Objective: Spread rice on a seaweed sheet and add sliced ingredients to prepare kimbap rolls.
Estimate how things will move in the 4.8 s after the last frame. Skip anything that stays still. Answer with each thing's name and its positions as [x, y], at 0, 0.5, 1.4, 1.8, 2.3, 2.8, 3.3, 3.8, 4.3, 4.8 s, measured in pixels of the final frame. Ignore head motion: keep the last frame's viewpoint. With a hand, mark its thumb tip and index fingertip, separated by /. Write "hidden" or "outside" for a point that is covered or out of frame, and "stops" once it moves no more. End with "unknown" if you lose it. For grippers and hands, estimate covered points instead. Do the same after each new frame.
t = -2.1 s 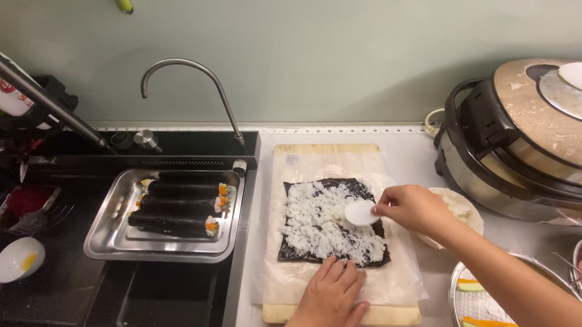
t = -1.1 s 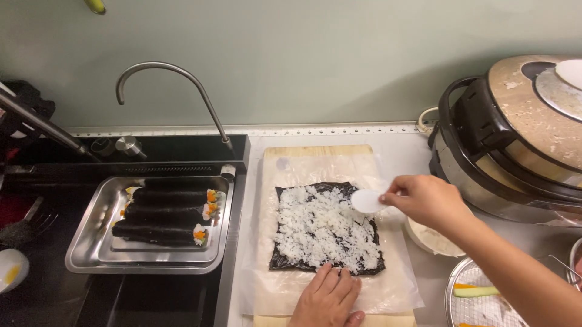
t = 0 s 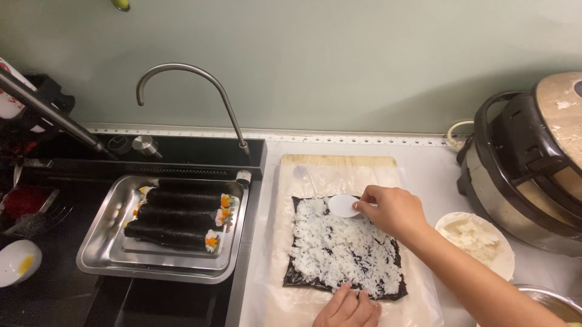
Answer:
small white plastic spoon: [346, 206] [334, 192] [342, 205] [334, 200] [305, 238] [307, 261] [338, 262] [363, 276] [375, 259] [357, 292]
right hand: [356, 205]/[368, 204] [345, 192]/[354, 193] [350, 203]/[360, 203] [346, 198]/[354, 199] [315, 236]/[323, 236] [325, 260]/[332, 255] [353, 264]/[361, 262] [375, 271]/[381, 269] [389, 260]/[396, 260] [377, 287]/[379, 279]

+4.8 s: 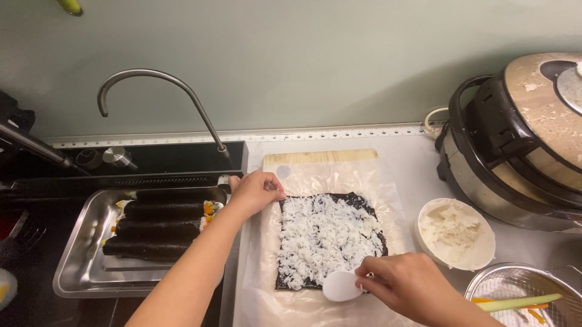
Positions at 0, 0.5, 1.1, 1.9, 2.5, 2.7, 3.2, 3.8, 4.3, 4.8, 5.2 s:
small white plastic spoon: [344, 285] [350, 210] [391, 182] [465, 226] [455, 239] [426, 217] [363, 198] [364, 188] [371, 190] [370, 193] [371, 222]
left hand: [286, 200]/[280, 196] [285, 198]/[279, 194] [282, 195]/[279, 187] [439, 266]/[444, 255] [432, 271]/[423, 252] [369, 223]/[365, 214] [339, 191]/[332, 183] stops
right hand: [363, 277]/[365, 270] [368, 214]/[374, 213] [412, 189]/[411, 190] [493, 241]/[482, 230] [476, 240]/[474, 241] [445, 219]/[443, 218] [379, 193]/[383, 192] [377, 188]/[381, 186] [384, 192]/[388, 192] [383, 195]/[391, 196] [386, 226]/[393, 226]

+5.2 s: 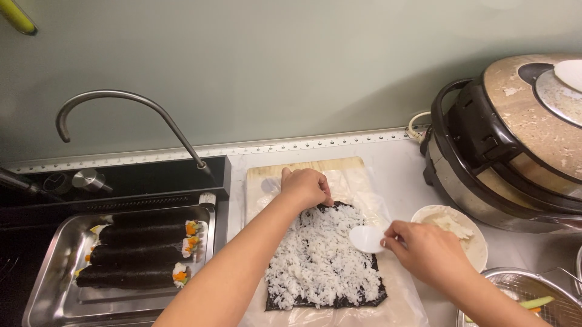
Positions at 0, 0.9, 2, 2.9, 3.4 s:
small white plastic spoon: [368, 239] [342, 208] [562, 272] hidden hidden
long white rice paddle: [570, 75] [570, 75] [570, 75] [509, 113] outside
bronze rice cooker lid: [540, 116] [540, 116] [540, 116] [540, 116] outside
left hand: [331, 208]/[325, 201] [321, 193]/[316, 187] [455, 299]/[479, 288] outside outside
right hand: [384, 243]/[392, 242] [357, 209]/[362, 208] outside outside outside

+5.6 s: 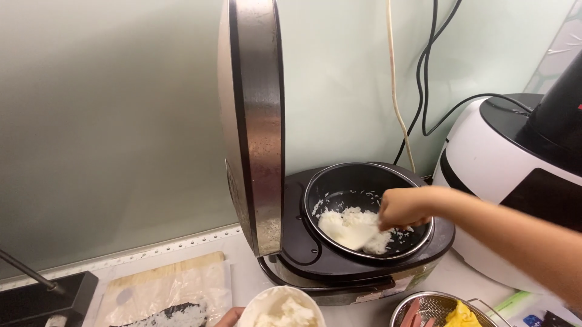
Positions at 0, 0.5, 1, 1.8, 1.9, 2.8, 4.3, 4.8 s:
white bowl of rice: hidden hidden [341, 305] [347, 215] [350, 219] [342, 244] [331, 251] [324, 242]
long white rice paddle: [362, 234] [358, 199] [356, 235] [390, 171] [389, 187] [370, 195] [364, 183] [366, 206]
right hand: [389, 232]/[394, 232] [385, 199]/[380, 197] [379, 235]/[376, 228] [450, 192]/[427, 169] [455, 201]/[426, 179] [426, 209]/[406, 186] [420, 196]/[406, 179] [421, 227]/[400, 198]

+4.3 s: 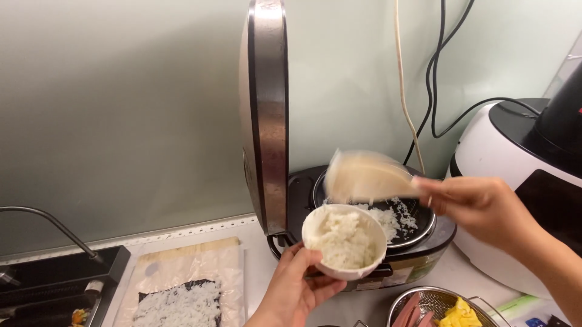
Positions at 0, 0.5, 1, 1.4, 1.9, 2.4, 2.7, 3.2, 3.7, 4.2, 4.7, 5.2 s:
white bowl of rice: [344, 241] [337, 231] [353, 254] [323, 309] [269, 303] [271, 305] [272, 304] [271, 306] [277, 304] stops
long white rice paddle: [380, 180] [380, 202] [288, 170] [235, 182] [398, 183] [370, 181] [358, 186] [365, 185] stops
bronze rice cooker lid: [266, 116] [266, 116] [266, 116] [291, 135] [361, 199] stops
left hand: [317, 250]/[310, 246] [312, 245]/[322, 243] [324, 271]/[321, 257] outside/[289, 308] [255, 322]/[256, 306] outside/[252, 304] [249, 326]/[238, 302] [258, 323]/[232, 307] outside outside outside outside
right hand: [433, 194]/[421, 177] [433, 223]/[413, 195] [352, 179]/[354, 172] [289, 166]/[283, 164] [419, 210]/[425, 209] [396, 204]/[400, 195] [387, 204]/[374, 185] [306, 321]/[305, 302] [314, 303]/[319, 297] [286, 306]/[307, 295] [321, 306]/[323, 302] [288, 300]/[291, 289]

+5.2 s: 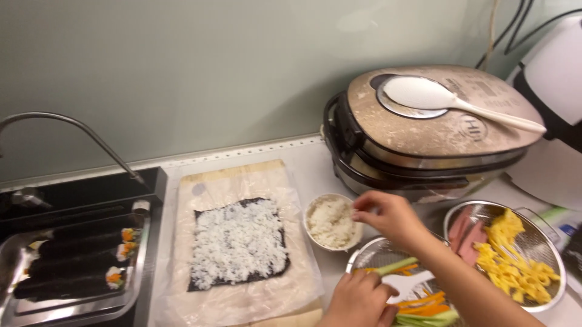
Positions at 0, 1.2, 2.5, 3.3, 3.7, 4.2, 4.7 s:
small white plastic spoon: [405, 285] [351, 224] [358, 218] stops
cucumber strip: outside outside outside outside [393, 324] [419, 280] [312, 253]
left hand: [391, 310]/[392, 294] [340, 231]/[330, 232] [352, 227]/[343, 225] [323, 244]/[308, 215] [327, 255]/[340, 238] [361, 298]/[369, 276] [312, 265]/[306, 244]
right hand: [354, 217]/[355, 208] [388, 238]/[362, 227] [380, 242]/[372, 208] [364, 225]/[374, 210] outside/[389, 324] [394, 271]/[400, 255] [325, 268]/[303, 238]

